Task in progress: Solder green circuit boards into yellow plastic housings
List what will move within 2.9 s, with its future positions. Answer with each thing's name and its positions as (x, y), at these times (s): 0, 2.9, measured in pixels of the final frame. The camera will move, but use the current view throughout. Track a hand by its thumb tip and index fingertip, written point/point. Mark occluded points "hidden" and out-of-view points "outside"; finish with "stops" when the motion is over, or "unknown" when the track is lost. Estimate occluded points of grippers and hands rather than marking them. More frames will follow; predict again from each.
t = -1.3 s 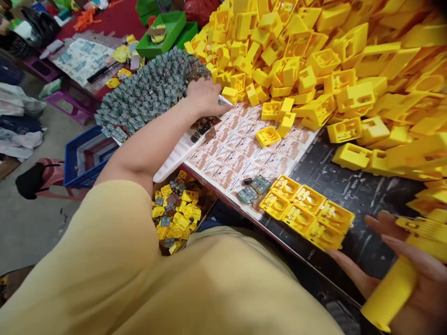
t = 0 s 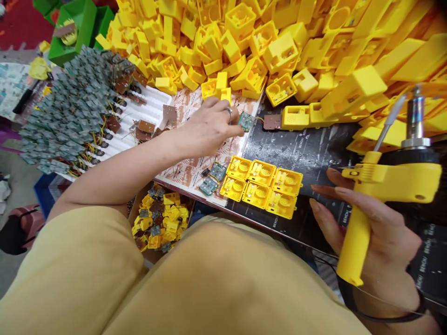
yellow soldering gun: (383, 186) (347, 227)
left hand: (224, 131)/(236, 134) (253, 163)/(253, 167)
right hand: (305, 207)/(331, 187) (332, 243)/(347, 236)

